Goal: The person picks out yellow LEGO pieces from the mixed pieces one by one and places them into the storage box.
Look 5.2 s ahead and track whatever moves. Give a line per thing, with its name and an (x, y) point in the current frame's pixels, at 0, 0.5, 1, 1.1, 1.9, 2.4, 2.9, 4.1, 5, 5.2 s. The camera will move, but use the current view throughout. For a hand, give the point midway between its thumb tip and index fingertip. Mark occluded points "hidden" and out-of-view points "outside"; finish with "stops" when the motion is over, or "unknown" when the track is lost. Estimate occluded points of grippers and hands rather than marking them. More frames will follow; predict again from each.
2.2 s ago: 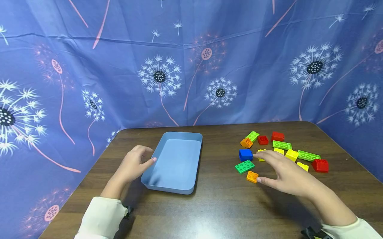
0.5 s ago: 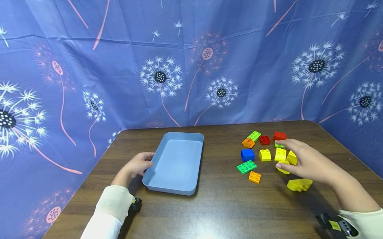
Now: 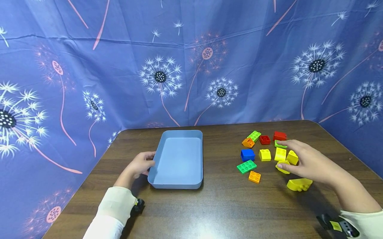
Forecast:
tall yellow square brick: (293, 157) (293, 157) (293, 157) (293, 157) (293, 157) (293, 157) (293, 157) (281, 147) (229, 144) (220, 143)
right hand: (283, 156) (286, 157) (293, 160) (296, 161) (302, 152) (298, 156) (297, 159) (283, 151) (232, 147) (222, 145)

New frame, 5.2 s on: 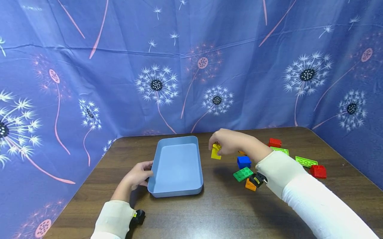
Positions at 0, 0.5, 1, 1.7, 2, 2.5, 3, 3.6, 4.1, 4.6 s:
tall yellow square brick: (216, 151) (193, 151) (174, 159) stops
right hand: (219, 153) (193, 152) (174, 160) (174, 161) (176, 158) (184, 153) (191, 158) (201, 157) (218, 157) (234, 156)

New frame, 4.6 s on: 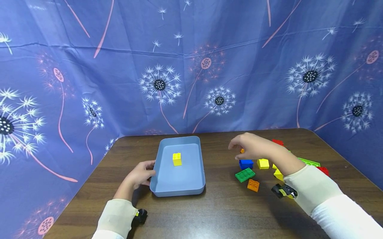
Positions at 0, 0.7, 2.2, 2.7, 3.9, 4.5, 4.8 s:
small yellow square brick: (263, 163) (263, 163) (263, 164) (262, 162) (247, 157) (226, 156) (215, 155)
right hand: (237, 156) (258, 158) (264, 164) (263, 162) (247, 157) (226, 155) (215, 153)

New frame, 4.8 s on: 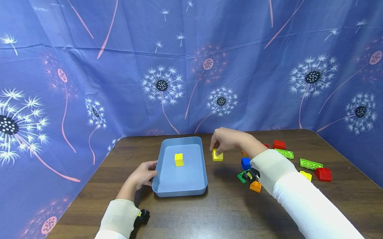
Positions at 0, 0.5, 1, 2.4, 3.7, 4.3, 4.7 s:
small yellow square brick: (218, 155) (198, 152) (193, 154) stops
right hand: (217, 154) (199, 151) (193, 153) (196, 154) (214, 150) (230, 156) (245, 161)

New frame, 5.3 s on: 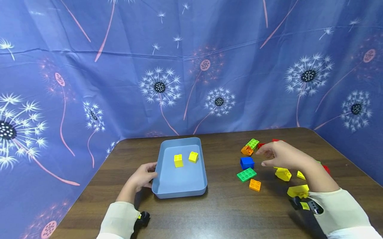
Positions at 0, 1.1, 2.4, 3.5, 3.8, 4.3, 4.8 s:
long curved yellow brick: (298, 192) (298, 192) (291, 189) (252, 170) (241, 162) (222, 152) (200, 148)
right hand: (265, 162) (299, 187) (295, 196) (252, 173) (242, 165) (224, 156) (200, 152)

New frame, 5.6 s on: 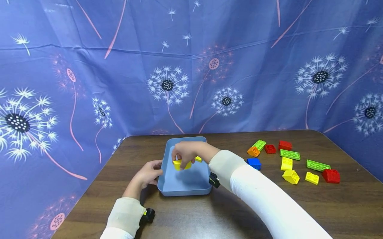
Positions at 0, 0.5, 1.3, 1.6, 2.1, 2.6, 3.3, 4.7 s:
right hand: (180, 169) (177, 173) (181, 172) (188, 164) (217, 158) (252, 157) (283, 162) (289, 165)

